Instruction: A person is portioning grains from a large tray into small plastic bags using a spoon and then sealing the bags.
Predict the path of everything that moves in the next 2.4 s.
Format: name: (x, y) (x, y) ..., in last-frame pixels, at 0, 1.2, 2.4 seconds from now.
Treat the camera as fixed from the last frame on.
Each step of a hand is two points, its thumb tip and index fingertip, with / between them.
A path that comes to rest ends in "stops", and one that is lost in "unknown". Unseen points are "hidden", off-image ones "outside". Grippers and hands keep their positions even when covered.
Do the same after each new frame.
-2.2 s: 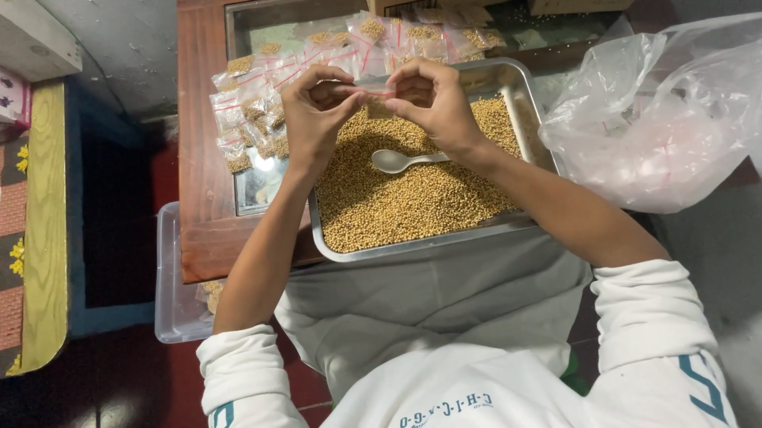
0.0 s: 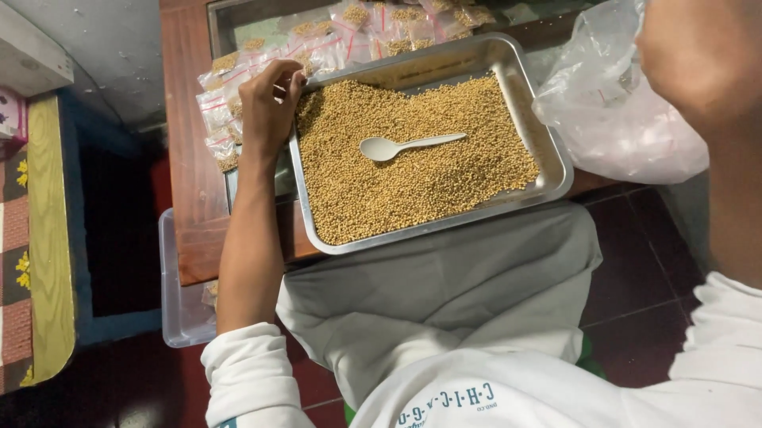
small clear zip bag: hidden (639, 69) (350, 47)
left hand: (303, 76)/(303, 68) (300, 76)/(301, 65) (373, 45)/(360, 26)

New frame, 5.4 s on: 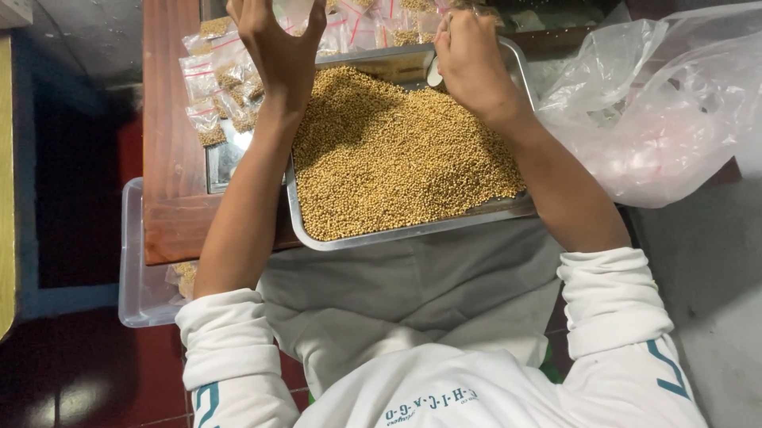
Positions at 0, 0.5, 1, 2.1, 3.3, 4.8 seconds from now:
white plastic spoon: (438, 64) (428, 61) (409, 62) (413, 41) (411, 48) (367, 155)
small clear zip bag: hidden hidden (310, 18) (350, 62) (377, 77) (372, 64)
right hand: (441, 31)/(433, 45) (434, 37)/(427, 47) (418, 45)/(410, 51) (439, 11)/(427, 16) (395, 40)/(395, 31) (389, 79)/(388, 29)

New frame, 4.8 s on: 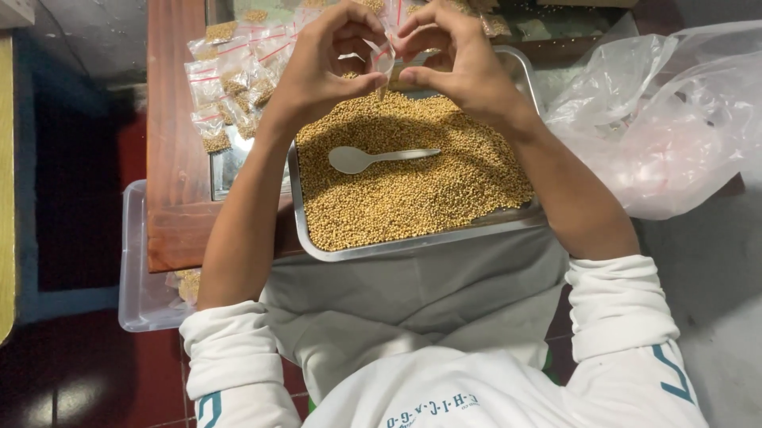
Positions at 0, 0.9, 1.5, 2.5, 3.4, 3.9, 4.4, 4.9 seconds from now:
small clear zip bag: (382, 67) (396, 59) (398, 66) hidden hidden hidden hidden hidden
small clear zip bag: hidden hidden hidden hidden hidden (650, 116) (523, 73) (431, 59)
left hand: (390, 82)/(383, 32) (386, 57)/(376, 39) (384, 59)/(377, 36) (303, 45)/(306, 34) (302, 33)/(304, 17) (301, 28)/(302, 13) (422, 93)/(425, 17) (420, 90)/(414, 36)
right hand: (398, 82)/(399, 33) (399, 58)/(405, 51) (400, 53)/(405, 61) (634, 111)/(638, 103) (590, 144)/(592, 126) (658, 114)/(650, 106) (553, 86)/(573, 110) (452, 75)/(471, 82)

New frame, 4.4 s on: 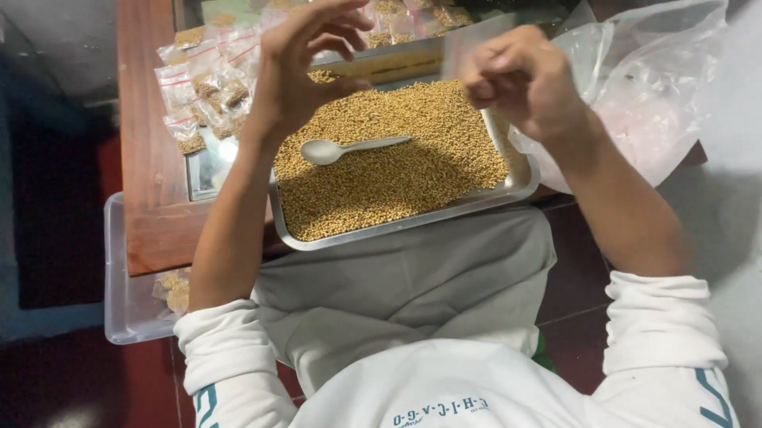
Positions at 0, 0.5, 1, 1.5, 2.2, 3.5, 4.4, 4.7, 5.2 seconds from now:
white plastic spoon: (345, 147) (345, 147) (345, 147) (345, 147) (343, 155) (391, 83) (384, 92) (387, 84) (380, 85)
small clear zip bag: (469, 51) (379, 45) (329, 30) (335, 48) (283, 27) (286, 30) (309, 88) (325, 94) (342, 99)
left hand: (376, 81)/(365, 2) (374, 78)/(357, 23) (353, 53)/outside (367, 54)/(347, 8) (312, 21)/outside (314, 28)/outside (331, 102)/(326, 60) (343, 113)/(337, 67) (359, 118)/(354, 59)
right hand: (499, 61)/(521, 83) (402, 60)/(421, 66) (372, 43)/(369, 9) (369, 64)/(344, 39) (379, 153)/(381, 151) (390, 75)/(419, 81) (386, 82)/(400, 87) (388, 72)/(402, 81) (390, 76)/(414, 64)

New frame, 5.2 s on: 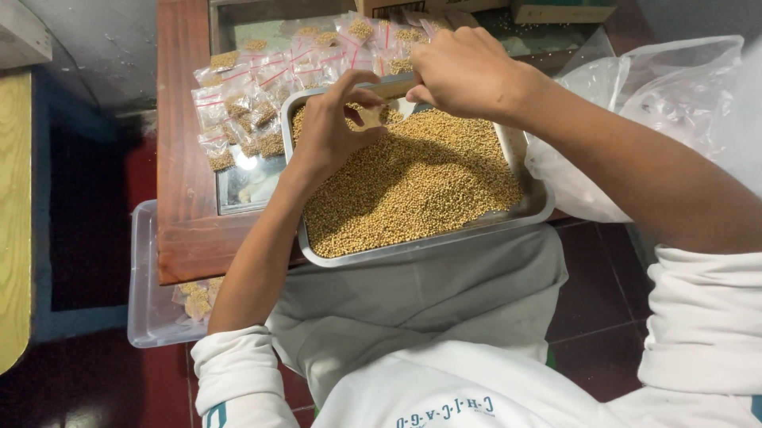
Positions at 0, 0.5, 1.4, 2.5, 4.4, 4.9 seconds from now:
white plastic spoon: (402, 102) (380, 115) (397, 158) stops
small clear zip bag: (366, 114) (362, 120) (345, 95) (373, 80) hidden hidden
left hand: (380, 132)/(379, 77) (387, 134)/(380, 74) (367, 108)/(345, 57) (376, 74)/(361, 54) (283, 73)/(281, 70) (298, 82)/(292, 72)
right hand: (412, 93)/(436, 83) (384, 98)/(414, 78) (404, 162)/(410, 160) (373, 74)/(375, 69) outside/(572, 17) (590, 131)/(594, 119)

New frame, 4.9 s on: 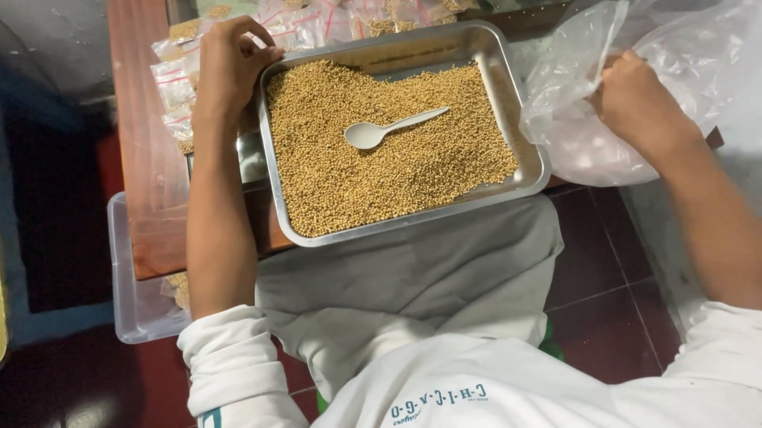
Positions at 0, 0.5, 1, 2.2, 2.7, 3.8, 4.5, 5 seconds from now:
white plastic spoon: (388, 127) (388, 127) (388, 127) (388, 127) (381, 133) (414, 69) (389, 71) (392, 70)
small clear zip bag: hidden hidden (657, 55) (329, 59) (316, 48) (299, 42) (296, 40) (311, 69)
left hand: (280, 53)/(273, 43) (275, 51)/(264, 42) (259, 29)/(250, 19) (353, 67)/(341, 38) (345, 61)/(331, 30) (331, 47)/(307, 17) (332, 46)/(302, 7) (328, 86)/(324, 43)
right hand: (591, 94)/(596, 81) (576, 100)/(579, 79) (682, 73)/(714, 46) (387, 86)/(380, 68) (415, 123)/(411, 116) (414, 53)/(445, 71) (387, 60)/(410, 70) (393, 57)/(401, 62)

